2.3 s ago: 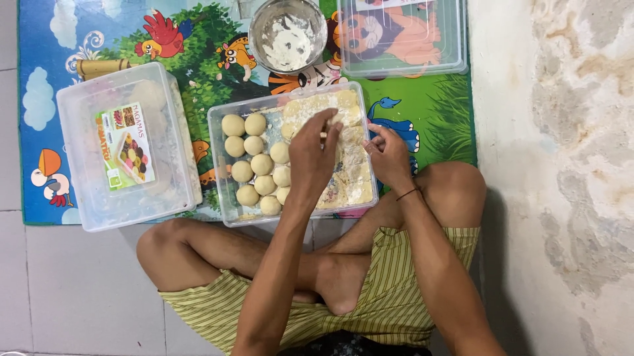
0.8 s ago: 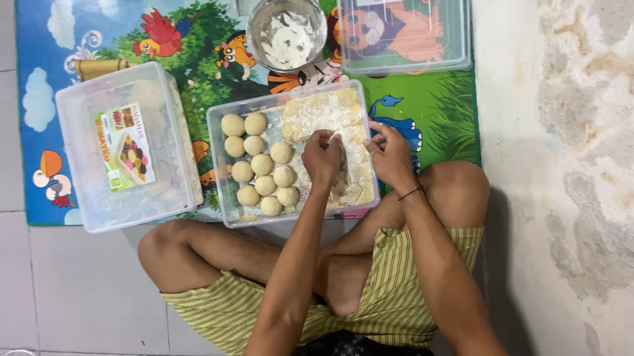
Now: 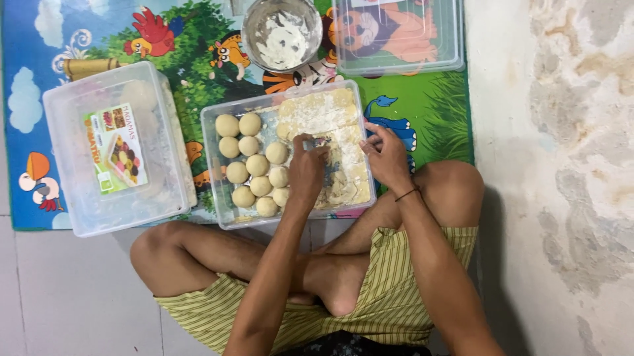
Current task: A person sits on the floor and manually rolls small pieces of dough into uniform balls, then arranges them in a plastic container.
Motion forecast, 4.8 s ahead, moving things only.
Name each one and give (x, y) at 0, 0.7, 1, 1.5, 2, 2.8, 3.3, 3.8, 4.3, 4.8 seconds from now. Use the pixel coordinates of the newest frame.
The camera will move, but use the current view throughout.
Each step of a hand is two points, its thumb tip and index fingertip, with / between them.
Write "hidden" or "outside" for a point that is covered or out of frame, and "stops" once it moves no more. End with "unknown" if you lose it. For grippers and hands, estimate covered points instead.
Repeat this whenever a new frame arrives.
irregular lump of dough: hidden hidden hidden hidden hidden (329, 164) (332, 177) (336, 189) (333, 187) (323, 182)
left hand: (326, 156)/(327, 152) (333, 159)/(331, 155) (330, 160)/(322, 138) (333, 160)/(329, 156) (329, 161)/(327, 158) (335, 166)/(332, 160) (353, 200)/(347, 194) (333, 195)/(335, 185) (330, 185)/(314, 151) (338, 189)/(310, 151)

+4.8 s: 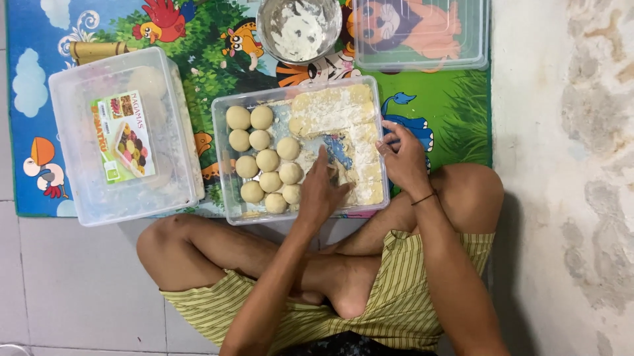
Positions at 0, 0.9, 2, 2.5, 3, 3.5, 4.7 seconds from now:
irregular lump of dough: (335, 180) (342, 182) (362, 158) (377, 162) (373, 157) (400, 154) (382, 161)
left hand: (350, 188)/(322, 147) (342, 192)/(343, 173) (324, 164)/(323, 137) (332, 180)/(325, 172) (361, 181)/(345, 146) (302, 167)/(303, 159) (343, 192)/(348, 181)
right hand: (380, 144)/(383, 124) (383, 137)/(399, 112) (346, 164)/(342, 154) (370, 137)/(366, 148) (352, 151)/(350, 153) (415, 118)/(403, 135) (376, 136)/(366, 138)

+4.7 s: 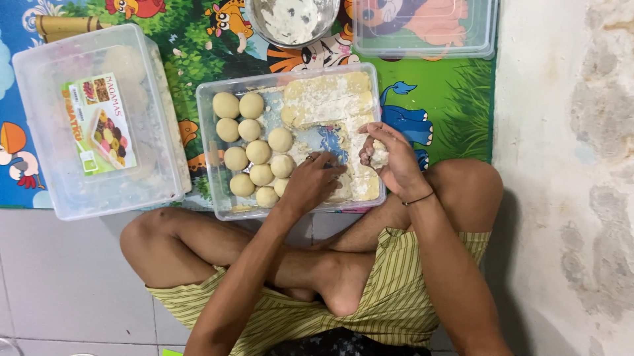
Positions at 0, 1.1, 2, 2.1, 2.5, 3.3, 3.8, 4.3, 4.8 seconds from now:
irregular lump of dough: (378, 154) (360, 156) (382, 153) (382, 150) (382, 144) (376, 160) (368, 165) (377, 161) (369, 166)
left hand: (337, 185)/(342, 173) (345, 166)/(347, 154) (336, 138)/(337, 140) (334, 132)/(337, 122) (348, 131)/(344, 129) (367, 168)/(370, 150) (343, 202)/(355, 185) (320, 182)/(309, 183) (323, 181)/(320, 171)
right hand: (372, 127)/(362, 129) (360, 128)/(343, 133) (376, 123)/(379, 137) (377, 122)/(379, 136) (381, 117)/(377, 129) (367, 136)/(356, 135) (346, 167)/(344, 161) (355, 157)/(354, 151) (349, 154)/(345, 156)

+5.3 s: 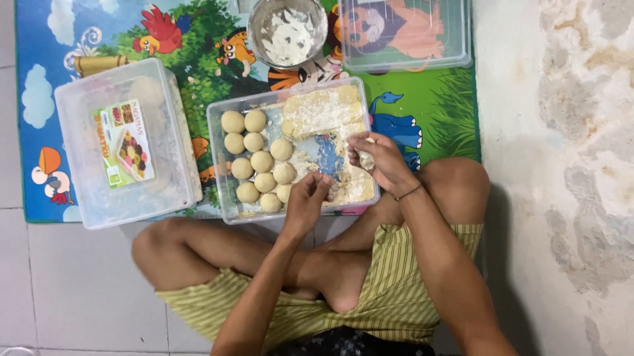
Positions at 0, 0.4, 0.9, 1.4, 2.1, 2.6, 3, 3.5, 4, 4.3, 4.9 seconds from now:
irregular lump of dough: (367, 157) (367, 158) (368, 157) (367, 159) (368, 160) (370, 163) (390, 154) (388, 151) (378, 152) (373, 148) (368, 147)
left hand: (328, 178)/(332, 185) (336, 176)/(330, 178) (328, 176)/(326, 178) (323, 177)/(326, 183) (336, 189)/(323, 183) (321, 174)/(326, 181) (322, 192)/(330, 182) (310, 172)/(308, 170) (311, 182)/(323, 178) (317, 189)/(322, 187) (320, 195)/(330, 195)
right hand: (352, 139)/(352, 139) (354, 139)/(352, 139) (354, 142)/(352, 142) (353, 144)/(353, 145) (352, 145)/(352, 146) (356, 143)/(356, 151) (389, 122)/(395, 156) (394, 119)/(382, 133) (376, 119)/(375, 146) (370, 123)/(366, 142) (360, 124)/(360, 142)

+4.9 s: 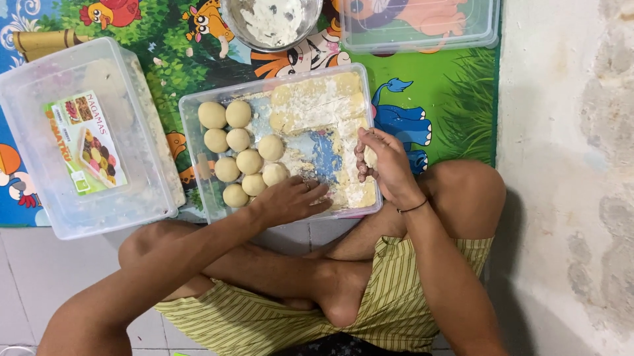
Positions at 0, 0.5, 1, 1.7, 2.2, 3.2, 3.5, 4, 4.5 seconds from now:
irregular lump of dough: (371, 156) (368, 159) (367, 160) (370, 161) (370, 162) (347, 164) (355, 167) (370, 153) (367, 151)
left hand: (316, 202)/(327, 202) (319, 232)/(334, 203) (313, 227)/(335, 207) (313, 225)/(319, 211) (316, 225)/(314, 205) (340, 190)/(339, 157) (353, 198)/(352, 162) (271, 136)/(266, 149) (300, 135)/(276, 101)
right hand: (362, 128)/(361, 149) (358, 132)/(357, 151) (357, 132)/(357, 151) (360, 132)/(360, 151) (360, 133)/(358, 152) (355, 135)/(337, 146) (347, 145)/(335, 150) (372, 125)/(355, 128) (360, 132)/(354, 132)

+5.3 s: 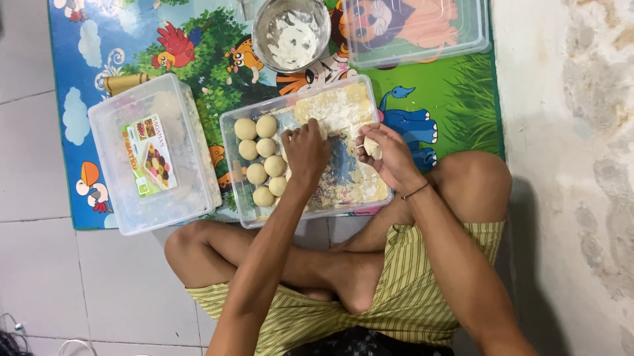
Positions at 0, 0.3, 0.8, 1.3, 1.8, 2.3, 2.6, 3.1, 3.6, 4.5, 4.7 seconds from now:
irregular lump of dough: (371, 147) (375, 148) (363, 145) (379, 147) (364, 145) (319, 174) (330, 203) (333, 186) (331, 179) (335, 178) (342, 176)
left hand: (321, 142)/(315, 131) (365, 164)/(356, 159) (358, 162)/(354, 141) (376, 211)/(380, 200) (335, 166)/(340, 159) (308, 154)/(319, 159) (326, 170)/(338, 187) (321, 156)/(342, 174) (322, 152)/(335, 169) (318, 151)/(335, 157) (324, 156)/(345, 161)
right hand: (366, 128)/(361, 131) (371, 127)/(365, 130) (388, 112)/(358, 132) (382, 117)/(369, 128) (405, 119)/(356, 127) (343, 164)/(330, 149) (358, 146)/(350, 146) (290, 59)/(277, 48) (314, 65)/(308, 75) (293, 129)/(297, 121) (316, 184)/(310, 179)

